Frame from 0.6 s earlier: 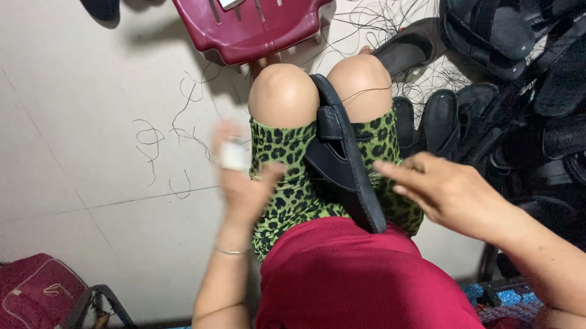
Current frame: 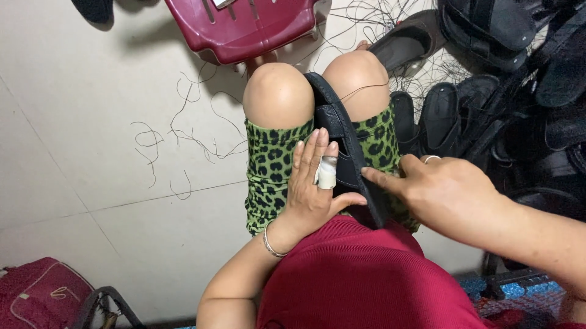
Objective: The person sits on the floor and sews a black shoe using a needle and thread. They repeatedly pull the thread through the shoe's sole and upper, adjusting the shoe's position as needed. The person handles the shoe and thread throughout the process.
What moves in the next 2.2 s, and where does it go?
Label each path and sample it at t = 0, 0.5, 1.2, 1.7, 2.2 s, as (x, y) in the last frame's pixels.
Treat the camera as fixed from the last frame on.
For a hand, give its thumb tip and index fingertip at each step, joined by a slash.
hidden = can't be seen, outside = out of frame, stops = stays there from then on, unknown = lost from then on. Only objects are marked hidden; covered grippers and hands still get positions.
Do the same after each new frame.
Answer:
sewing needle (awl): hidden hidden hidden (396, 172) (434, 177)
black sewing thread: hidden hidden hidden (312, 175) (301, 179)
left hand: (369, 200)/(333, 144) (354, 193)/(320, 153) (341, 193)/(331, 181) (304, 181)/(299, 171) (294, 183)/(291, 171)
right hand: (409, 193)/(368, 172) (358, 178)/(363, 172) (381, 181)/(362, 169) (434, 187)/(409, 164) (462, 199)/(433, 162)

